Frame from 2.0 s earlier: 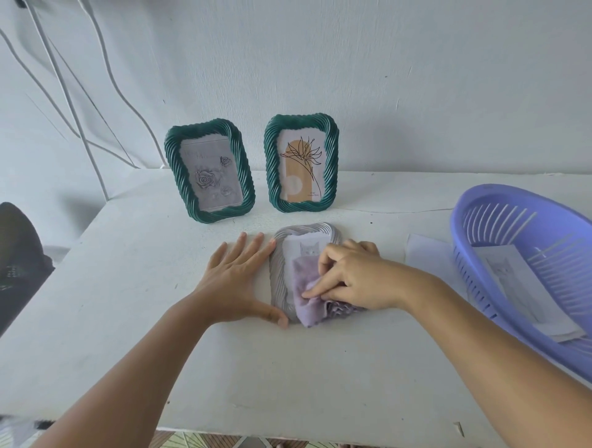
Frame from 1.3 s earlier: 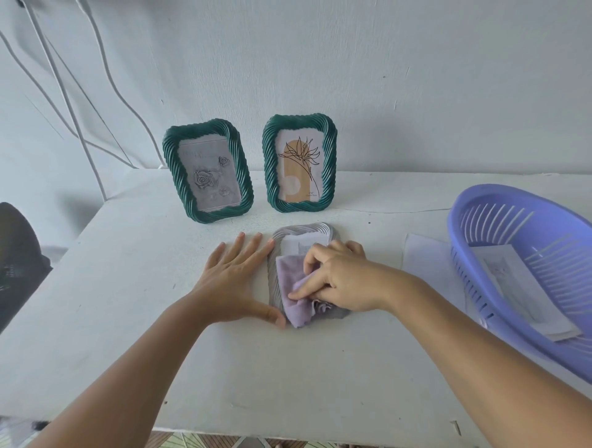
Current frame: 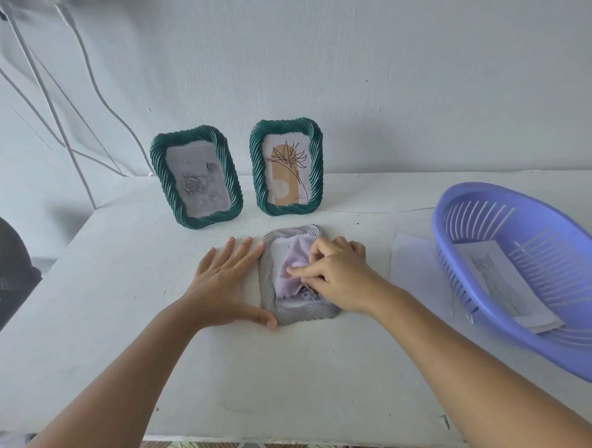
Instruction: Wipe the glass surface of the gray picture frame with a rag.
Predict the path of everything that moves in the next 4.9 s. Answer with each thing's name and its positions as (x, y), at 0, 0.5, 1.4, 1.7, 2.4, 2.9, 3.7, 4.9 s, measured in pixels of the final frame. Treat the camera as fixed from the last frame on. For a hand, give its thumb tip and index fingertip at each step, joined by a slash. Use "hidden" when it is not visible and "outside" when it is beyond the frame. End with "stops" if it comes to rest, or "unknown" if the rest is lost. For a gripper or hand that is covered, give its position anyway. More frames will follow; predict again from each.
lilac cleaning rag: (296, 269) (303, 263) (306, 262) (252, 266) (204, 280) (180, 270) stops
gray picture frame with cat sketch: (298, 275) (298, 275) (298, 275) (298, 275) (298, 275) (297, 273) (301, 233) (307, 219)
left hand: (277, 322)/(262, 237) (277, 322)/(262, 237) (294, 253)/(289, 220) (217, 257)/(219, 219) (201, 257)/(190, 219) (268, 257)/(254, 226) (278, 245)/(251, 192) (283, 239)/(286, 182)
right hand: (300, 276)/(286, 270) (307, 269)/(293, 259) (323, 255)/(315, 234) (325, 243)/(323, 218) (320, 251)/(326, 223) (313, 260)/(328, 231) (323, 238)/(342, 190) (331, 230)/(355, 171)

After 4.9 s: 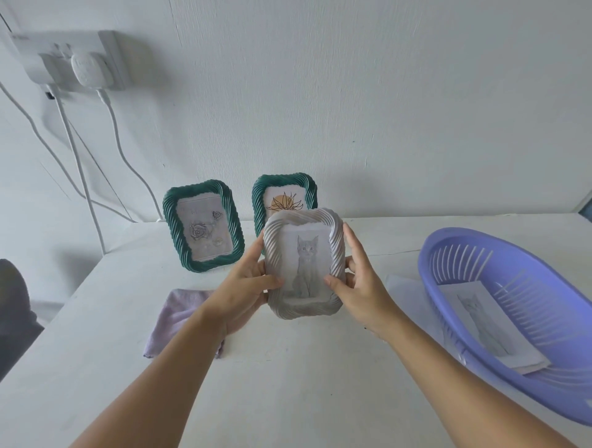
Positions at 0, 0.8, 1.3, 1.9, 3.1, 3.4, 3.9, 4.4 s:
gray picture frame with cat sketch: (304, 263) (349, 205) (377, 205) (370, 214) (371, 220) stops
stack of paper prints with rose sketch: (415, 307) (415, 307) (415, 307) (415, 307) (415, 307) (415, 307) (423, 319) (419, 315)
left hand: (282, 283)/(285, 230) (322, 229)/(334, 188) (350, 213)/(348, 162) (342, 221)/(338, 175) (383, 288)/(371, 260) (404, 302)/(373, 269) (410, 306)/(375, 280) (406, 300)/(385, 273)
right hand: (326, 273)/(345, 221) (368, 224)/(398, 160) (394, 219)/(423, 163) (390, 220)/(409, 168) (417, 274)/(441, 226) (420, 291)/(445, 238) (423, 290)/(451, 240) (423, 290)/(453, 240)

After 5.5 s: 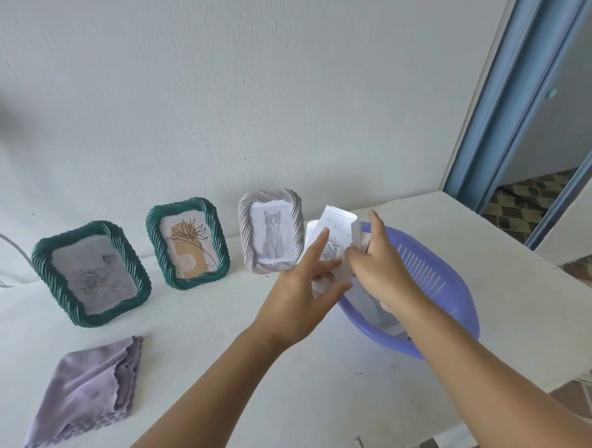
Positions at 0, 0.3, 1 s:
stack of paper prints with rose sketch: (335, 248) (362, 266) (378, 297)
left hand: (346, 283)/(325, 227) (321, 251)/(307, 230) (330, 260)/(322, 244)
right hand: (349, 248)/(370, 208) (380, 250)/(404, 211) (378, 276)/(368, 236)

